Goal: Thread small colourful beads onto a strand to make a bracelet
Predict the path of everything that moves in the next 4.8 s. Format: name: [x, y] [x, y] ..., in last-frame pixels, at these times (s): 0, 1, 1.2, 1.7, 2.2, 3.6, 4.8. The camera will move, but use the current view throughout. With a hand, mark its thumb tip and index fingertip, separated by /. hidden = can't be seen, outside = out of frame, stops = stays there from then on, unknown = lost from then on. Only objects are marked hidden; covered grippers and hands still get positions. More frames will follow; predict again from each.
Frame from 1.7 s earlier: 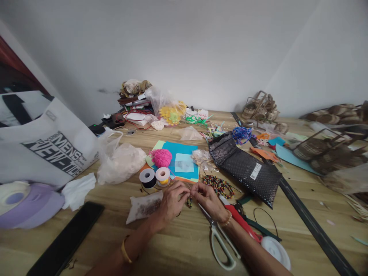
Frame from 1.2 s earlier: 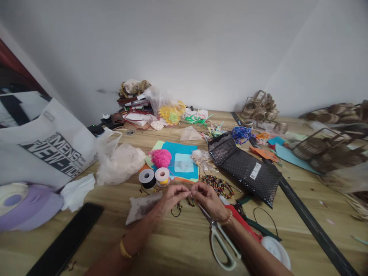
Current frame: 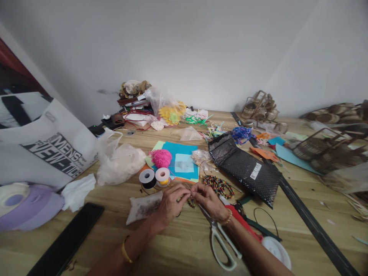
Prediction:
colourful beaded cord strand: [189, 202] [184, 198] [184, 198] [183, 201] [182, 202] [181, 201] [184, 201]
left hand: [190, 193]/[192, 197] [184, 187]/[183, 193] [186, 187]/[183, 192] [190, 190]/[187, 190] [189, 193]/[186, 194] [188, 190]/[184, 189] [186, 193]/[185, 197]
right hand: [191, 193]/[193, 197] [194, 188]/[196, 193] [193, 190]/[194, 194] [191, 191]/[191, 197] [189, 194]/[191, 201] [193, 192]/[194, 197] [192, 196]/[190, 203]

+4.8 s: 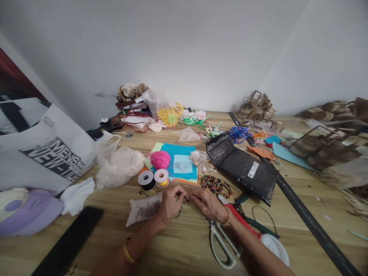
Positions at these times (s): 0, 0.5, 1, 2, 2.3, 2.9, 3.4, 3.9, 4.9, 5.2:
left hand: [185, 194]/[184, 198] [186, 192]/[185, 197] [187, 191]/[184, 194] [186, 194]/[186, 198] [186, 191]/[183, 195] [186, 191]/[183, 194] [184, 192]/[185, 197] [183, 191]/[184, 197] [187, 193]/[190, 190] [187, 193]/[188, 194]
right hand: [190, 196]/[188, 204] [189, 195]/[189, 203] [198, 182]/[197, 191] [197, 183]/[197, 193] [200, 179]/[198, 189] [190, 192]/[184, 191] [189, 194]/[188, 200] [189, 195]/[187, 202] [191, 190]/[189, 196] [191, 191]/[191, 195]

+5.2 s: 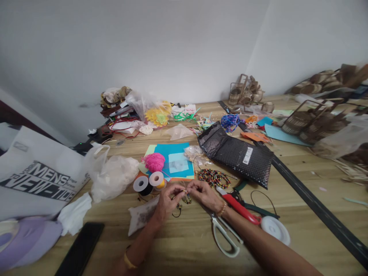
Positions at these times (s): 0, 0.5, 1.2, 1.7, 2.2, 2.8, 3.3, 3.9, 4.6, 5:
right hand: [186, 189]/[188, 193] [187, 188]/[188, 189] [186, 192]/[183, 191] [185, 193]/[186, 198] [186, 190]/[188, 195] [186, 191]/[188, 196] [187, 188]/[188, 191] [189, 189]/[191, 195] [191, 182]/[193, 190] [191, 182]/[192, 192]

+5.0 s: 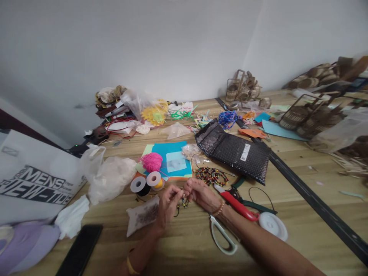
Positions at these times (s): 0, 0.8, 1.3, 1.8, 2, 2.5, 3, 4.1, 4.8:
left hand: [183, 191]/[182, 197] [182, 190]/[179, 193] [180, 188]/[178, 193] [180, 187]/[177, 193] [180, 187]/[177, 193] [181, 189]/[178, 194] [181, 189]/[176, 189] [181, 190]/[182, 192] [182, 196]/[183, 193]
right hand: [188, 182]/[190, 191] [189, 183]/[193, 190] [189, 182]/[191, 189] [187, 184]/[190, 191] [187, 185]/[190, 191] [187, 184]/[191, 191] [182, 192]/[182, 185] [184, 188]/[184, 191] [183, 192]/[184, 196]

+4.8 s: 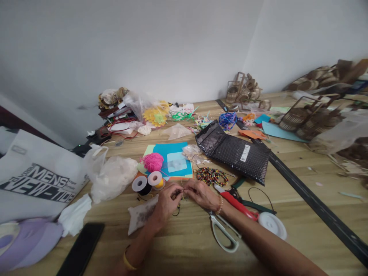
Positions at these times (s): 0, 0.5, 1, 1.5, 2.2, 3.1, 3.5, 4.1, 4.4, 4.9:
colourful beaded cord strand: [181, 199] [178, 202] [177, 202] [177, 205] [180, 203] [177, 202] [177, 206] [182, 202] stops
left hand: [183, 195]/[184, 193] [181, 192]/[178, 192] [181, 191]/[178, 192] [186, 193]/[183, 193] [184, 189]/[182, 194] [182, 188]/[179, 192] [182, 193]/[180, 195] [181, 195]/[182, 199] stops

